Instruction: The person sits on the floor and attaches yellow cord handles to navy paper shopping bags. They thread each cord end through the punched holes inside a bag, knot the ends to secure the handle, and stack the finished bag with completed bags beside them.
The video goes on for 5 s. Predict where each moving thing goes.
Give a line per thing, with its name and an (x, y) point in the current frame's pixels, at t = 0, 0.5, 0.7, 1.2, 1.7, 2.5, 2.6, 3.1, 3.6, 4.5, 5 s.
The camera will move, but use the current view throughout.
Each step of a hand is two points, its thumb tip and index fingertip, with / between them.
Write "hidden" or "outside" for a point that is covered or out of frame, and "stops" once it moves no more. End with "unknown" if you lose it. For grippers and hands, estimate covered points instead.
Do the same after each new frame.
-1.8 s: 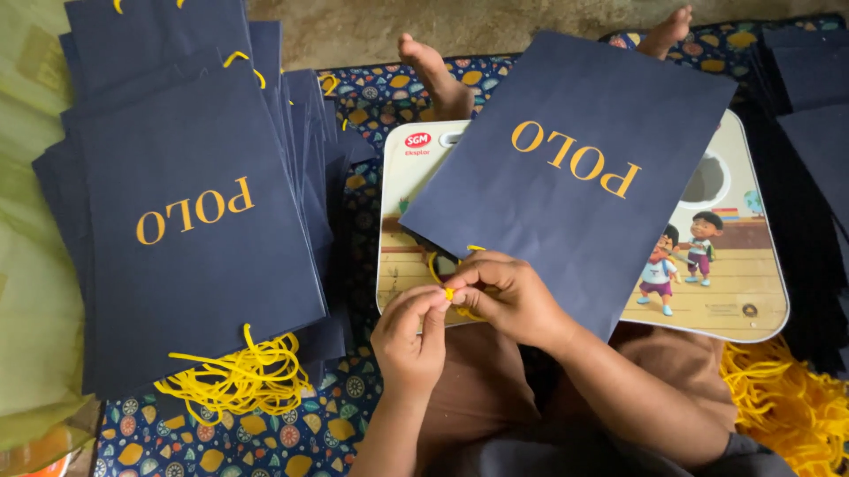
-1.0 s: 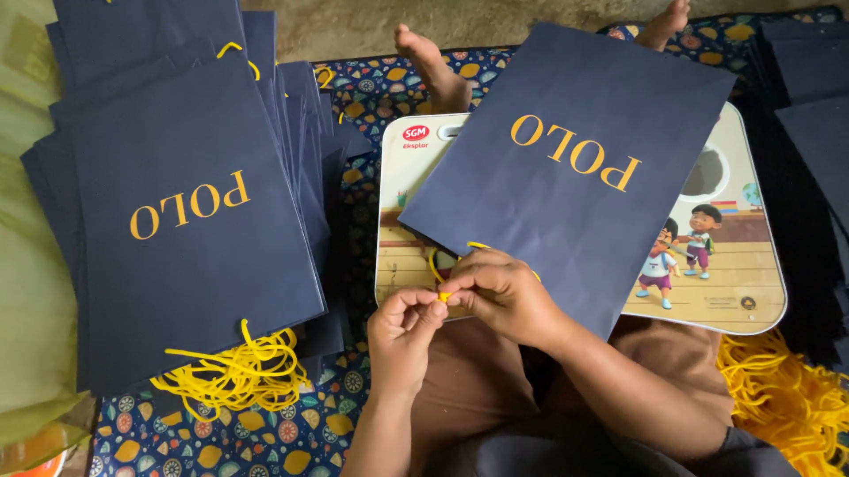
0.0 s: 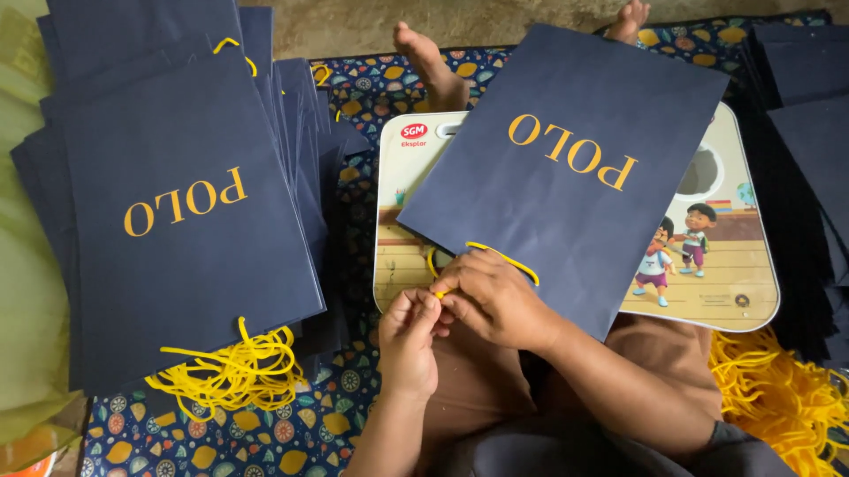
yellow cord handle: (439, 290) (438, 294) (442, 298) (440, 300) (443, 307) (439, 300) (439, 297) (433, 267) (482, 250) (460, 280) (481, 298)
left hand: (432, 301)/(435, 299) (439, 306)/(435, 303) (449, 303)/(440, 302) (442, 305)/(432, 310) (455, 312)/(446, 309) (445, 316)/(443, 324) (440, 312)/(437, 317) (418, 281)/(382, 266) (472, 301)/(476, 295) (457, 274)/(452, 271) (480, 314)/(477, 292)
right hand: (447, 300)/(438, 291) (443, 297)/(445, 296) (442, 299)/(443, 300) (441, 301)/(444, 301) (451, 306)/(447, 302) (447, 305)/(444, 297) (449, 297)/(444, 288) (498, 254)/(494, 237) (546, 237)/(534, 226) (480, 285)/(477, 245) (485, 296)/(477, 287)

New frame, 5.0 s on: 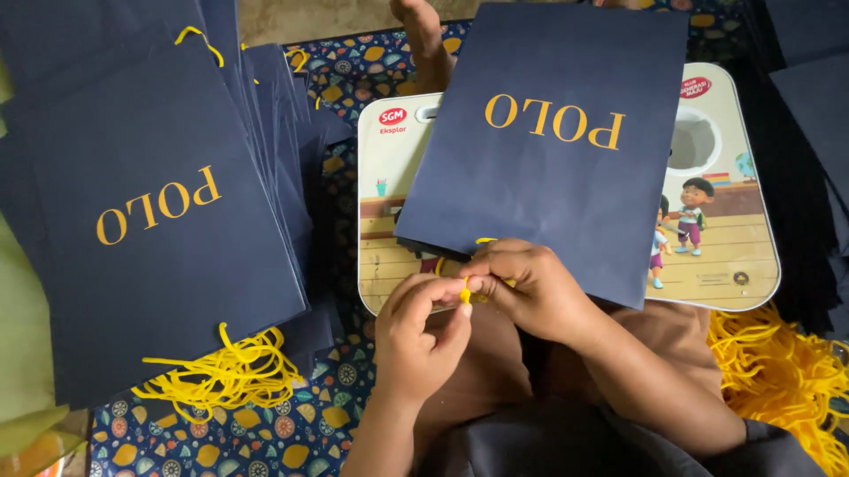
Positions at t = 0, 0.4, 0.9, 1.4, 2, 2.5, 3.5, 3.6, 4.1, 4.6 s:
navy POLO paper bag with yellow handles: (547, 148) (550, 142) (553, 140) (547, 141) (553, 151) (551, 149) (564, 148) (567, 151) (574, 154) (572, 156)
yellow cord handle: (466, 289) (462, 285) (460, 283) (448, 284) (442, 301) (447, 291) (460, 292) stops
yellow cord handle: (517, 299) (517, 299) (517, 299) (517, 299) (517, 299) (517, 299) (502, 306) (510, 311) (510, 323) (520, 323)
left hand: (465, 307)/(460, 285) (452, 291)/(458, 279) (444, 292)/(454, 280) (429, 286)/(448, 276) (464, 302)/(451, 299) (438, 301)/(415, 275) (506, 312)/(505, 308) (512, 318)/(514, 312) (529, 325)/(522, 323) (527, 335)/(530, 345)
right hand: (470, 287)/(461, 277) (471, 282)/(458, 281) (472, 283)/(460, 281) (460, 282)/(461, 293) (449, 292)/(458, 291) (492, 261)/(484, 247) (519, 313)/(528, 304) (515, 314)/(523, 308) (519, 312)/(529, 313) (523, 300)/(535, 306)

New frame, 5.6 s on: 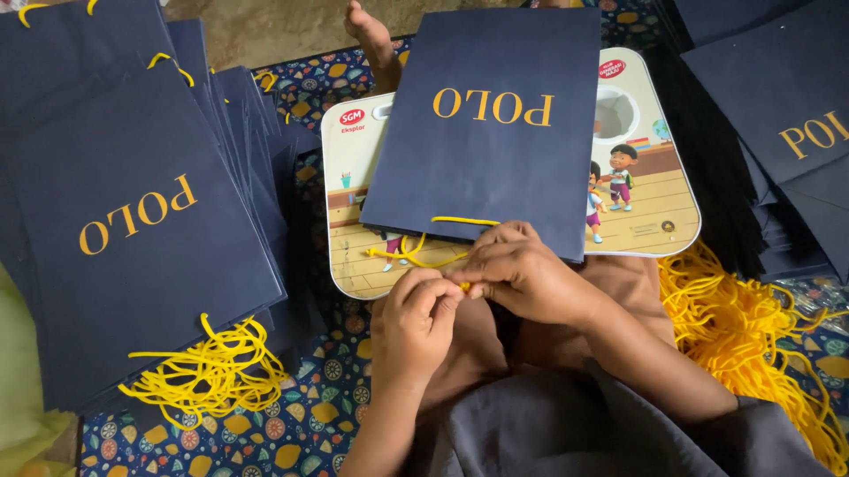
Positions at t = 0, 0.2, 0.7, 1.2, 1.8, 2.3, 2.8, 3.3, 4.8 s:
yellow cord handle: (405, 253) (405, 253) (405, 253) (405, 253) (405, 253) (405, 253) (405, 253) (405, 253) (430, 303)
yellow cord handle: (466, 285) (466, 289) (466, 292) (464, 288) (457, 287) (460, 284) (453, 286) (457, 281) (439, 275)
left hand: (460, 285)/(456, 295) (458, 288)/(451, 303) (467, 292)/(452, 304) (467, 293)/(451, 303) (467, 290)/(461, 293) (459, 294)/(453, 310) (462, 294)/(442, 294) (465, 290)/(452, 293) (424, 298)/(411, 298)
right hand: (463, 296)/(452, 282) (464, 302)/(463, 290) (462, 300)/(469, 287) (466, 268)/(482, 283) (458, 273)/(465, 272) (456, 267)/(467, 271) (455, 275)/(463, 274) (465, 278)/(466, 270) (484, 262)/(457, 222)

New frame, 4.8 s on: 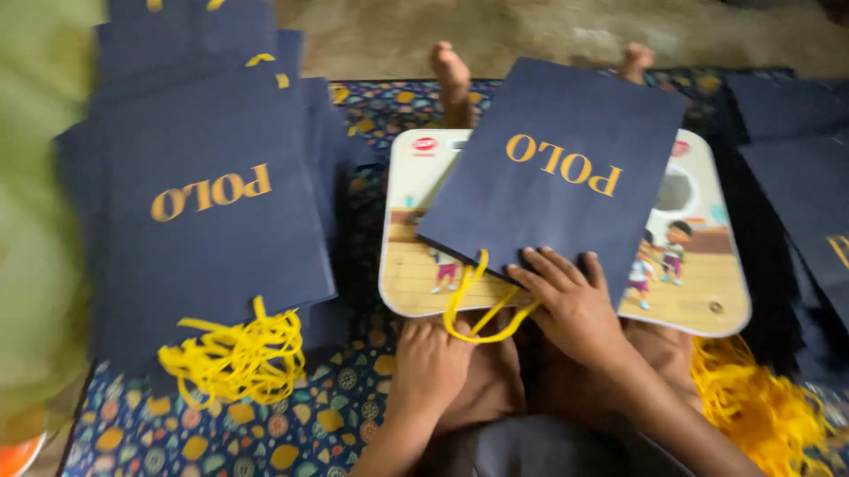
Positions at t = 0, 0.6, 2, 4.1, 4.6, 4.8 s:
navy POLO paper bag with yellow handles: (554, 180) (522, 190) (147, 183) hidden hidden hidden
yellow cord handle: (475, 338) (492, 357) (288, 292) hidden hidden hidden
bunch of flat navy POLO bags without handles: (812, 212) (812, 212) (812, 212) (812, 212) (812, 212) (801, 225)
left hand: (473, 332)/(460, 331) (452, 375)/(446, 364) (242, 294)/(227, 294) unknown
right hand: (534, 308)/(516, 265) (553, 296)/(522, 263) (502, 320)/(508, 308) (835, 241)/(842, 230) (793, 228)/(819, 214) (741, 245)/(803, 216)

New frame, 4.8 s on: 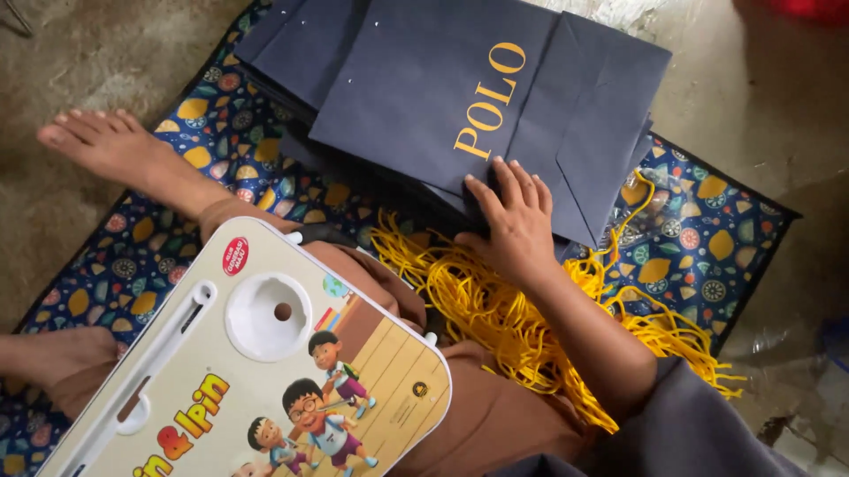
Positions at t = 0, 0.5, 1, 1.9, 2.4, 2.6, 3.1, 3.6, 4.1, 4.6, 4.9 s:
bunch of flat navy POLO bags without handles: (494, 109) (491, 133) (493, 143) (586, 182) (580, 183) (591, 196) (601, 280) (491, 217) outside outside outside
right hand: (461, 238)/(471, 179) (468, 248)/(471, 186) (485, 225)/(465, 184) (535, 300)/(511, 296) (544, 244)/(525, 245) (626, 254)/(616, 257) (761, 293)/(739, 295) (613, 263)/(604, 256) (238, 367)/(207, 336) (243, 346)/(228, 303) (233, 372)/(226, 312)

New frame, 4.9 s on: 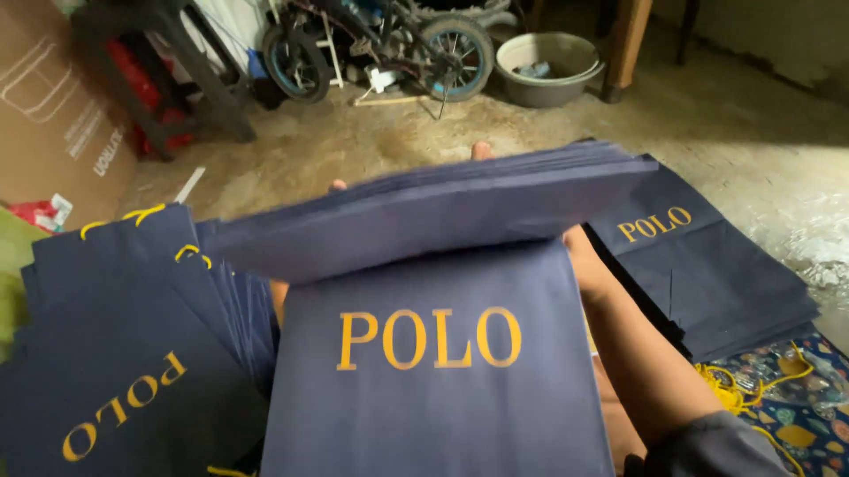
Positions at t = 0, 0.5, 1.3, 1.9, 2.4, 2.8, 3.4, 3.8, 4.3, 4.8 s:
bunch of flat navy POLO bags without handles: (427, 265) (396, 209) (385, 223) (413, 299) (415, 305) (367, 309) (396, 295) stops
loose yellow cord: hidden hidden hidden hidden hidden hidden (631, 314) (639, 265) (606, 257) (397, 286)
left hand: (330, 272)/(285, 257) (310, 254)/(262, 261) (336, 286)/(303, 277) (358, 313)/(326, 313) (344, 353)/(318, 334) (289, 381)/(269, 355) (309, 360)/(291, 340) (374, 419)/(353, 393) (383, 424)/(375, 400) (381, 420)/(378, 398)
right hand: (493, 255)/(501, 230) (492, 257)/(512, 230) (488, 238)/(489, 218) (473, 284)/(483, 258) (532, 290)/(527, 269) (589, 304)/(590, 303) (639, 316)/(639, 312) (686, 265)/(696, 259) (612, 223)/(615, 192) (467, 294)/(457, 285)

